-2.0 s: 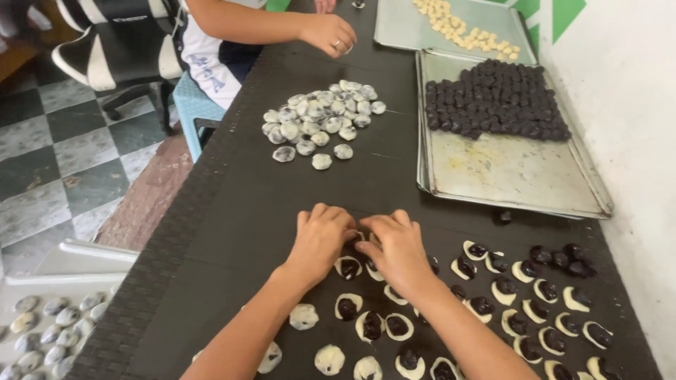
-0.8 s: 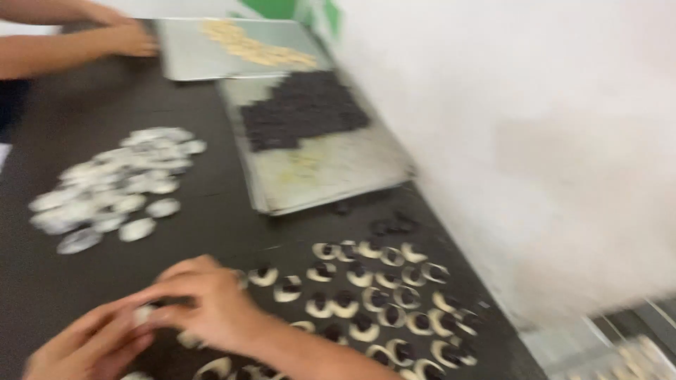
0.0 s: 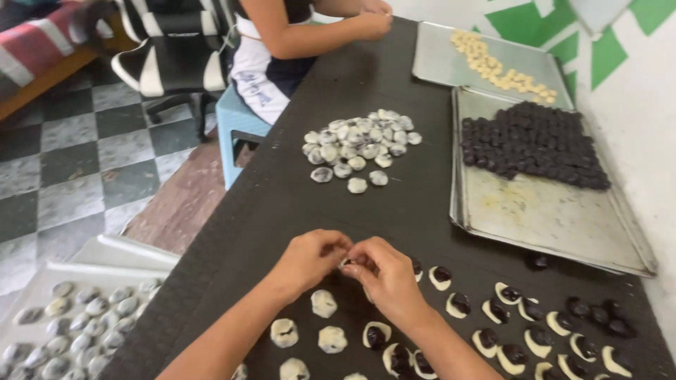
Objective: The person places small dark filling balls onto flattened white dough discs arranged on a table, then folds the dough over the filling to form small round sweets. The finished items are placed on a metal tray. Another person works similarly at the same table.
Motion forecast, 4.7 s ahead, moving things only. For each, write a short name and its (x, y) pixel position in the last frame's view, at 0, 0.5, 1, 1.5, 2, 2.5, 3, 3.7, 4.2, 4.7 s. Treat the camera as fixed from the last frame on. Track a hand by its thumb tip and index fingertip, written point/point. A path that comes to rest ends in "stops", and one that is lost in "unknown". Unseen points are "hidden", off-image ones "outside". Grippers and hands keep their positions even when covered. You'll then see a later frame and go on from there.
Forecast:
white dough sweet with dark filling: (345, 261) (336, 265) stops
white dough sweet with dark filling: (376, 296) (376, 296) (376, 296) (376, 296) (376, 296) (382, 296) (383, 297) (382, 290) (370, 293) (363, 292)
left hand: (341, 255)/(350, 253) (329, 263)/(319, 261) (318, 276)/(325, 268) (326, 273)/(332, 263) (327, 269)/(322, 248) (377, 303)/(372, 293) (356, 288)/(374, 290) (385, 280)/(388, 281) (355, 299)/(370, 258) (355, 299)/(350, 290)
right hand: (346, 269)/(348, 258) (342, 277)/(344, 257) (333, 265)/(339, 272) (338, 264)/(338, 259) (324, 232)/(320, 196) (390, 284)/(389, 290) (381, 306)/(382, 300) (388, 296)/(385, 287) (364, 303)/(373, 296) (366, 300)/(374, 300)

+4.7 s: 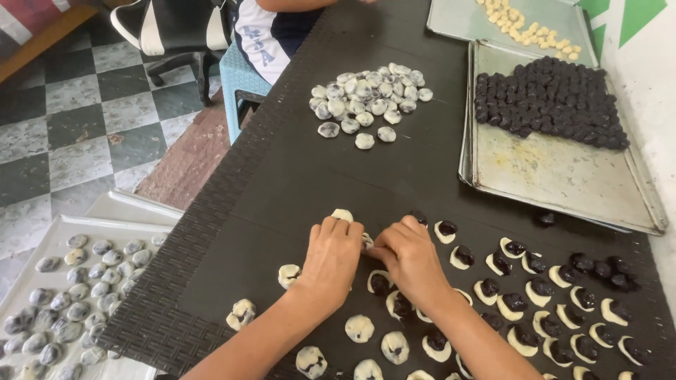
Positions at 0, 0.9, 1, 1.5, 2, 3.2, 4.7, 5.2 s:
left hand: (359, 248)/(354, 239) (398, 213)/(401, 199) (417, 223)/(420, 204) (413, 231)/(414, 212) (412, 234)/(415, 216) (395, 224)/(408, 185) (384, 215)/(378, 200) (417, 260)/(417, 258)
right hand: (370, 248)/(378, 248) (415, 186)/(410, 181) (430, 200)/(424, 198) (424, 223)/(421, 225) (424, 225)/(422, 222) (406, 218)/(413, 221) (385, 182)/(390, 164) (421, 247)/(427, 249)

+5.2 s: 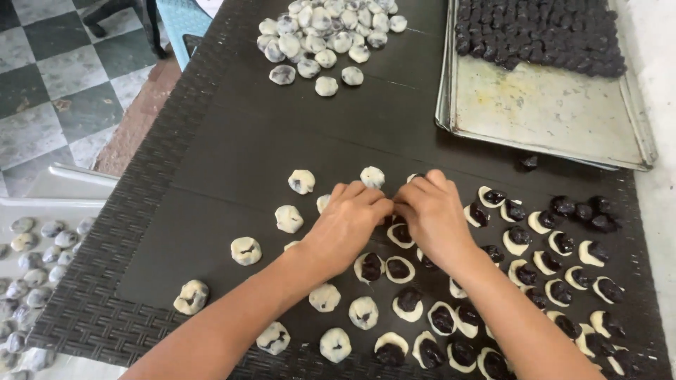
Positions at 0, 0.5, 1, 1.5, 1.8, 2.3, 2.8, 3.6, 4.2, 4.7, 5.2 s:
white dough sweet with dark filling: (390, 211) (394, 217) (394, 204) (392, 214) (383, 212) (372, 210) stops
white dough sweet with dark filling: (414, 178) (414, 178) (414, 178) (414, 178) (414, 178) (414, 178) (414, 178) (417, 184) (420, 187) (424, 189) (443, 184)
left hand: (386, 220)/(385, 218) (383, 226)/(374, 206) (413, 207)/(403, 206) (394, 199)/(395, 202) (363, 214)/(381, 165) (363, 214)/(362, 205) (353, 210)/(354, 209) (357, 180)/(354, 170) (414, 196)/(419, 176) (413, 201)/(423, 170) (453, 167)/(445, 170)
right hand: (392, 205)/(398, 207) (385, 228)/(386, 211) (392, 209)/(394, 203) (396, 214)/(392, 209) (372, 212)/(382, 210) (373, 222)/(382, 216) (385, 214)/(385, 212) (367, 156)/(371, 125) (425, 181)/(421, 176) (422, 193)/(427, 185) (447, 174)/(444, 172)

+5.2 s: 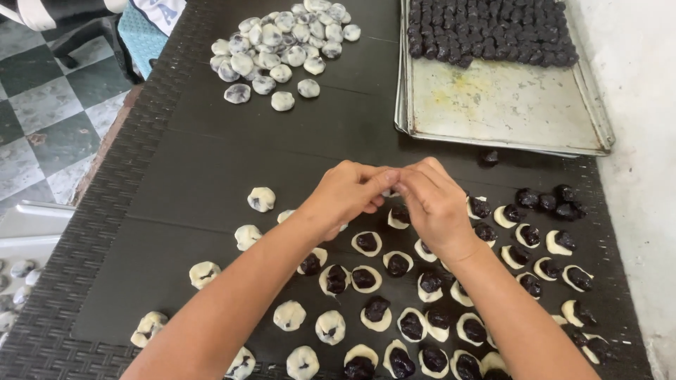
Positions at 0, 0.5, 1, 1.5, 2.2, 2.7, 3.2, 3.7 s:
white dough sweet with dark filling: (390, 190) (386, 196) (377, 194) (375, 196) (371, 195) (386, 151) (386, 151) (387, 156)
left hand: (398, 172)/(396, 175) (380, 194)/(381, 182) (356, 196)/(358, 189) (349, 190)/(362, 177) (336, 191)/(328, 182) (358, 166)/(357, 151) (355, 160)/(354, 148) (362, 156)/(358, 156)
right hand: (394, 179)/(391, 178) (376, 209)/(391, 186) (384, 205)/(386, 192) (369, 175)/(372, 170) (377, 199)/(375, 188) (415, 157)/(421, 149) (429, 137)/(437, 125) (388, 157)/(390, 148)

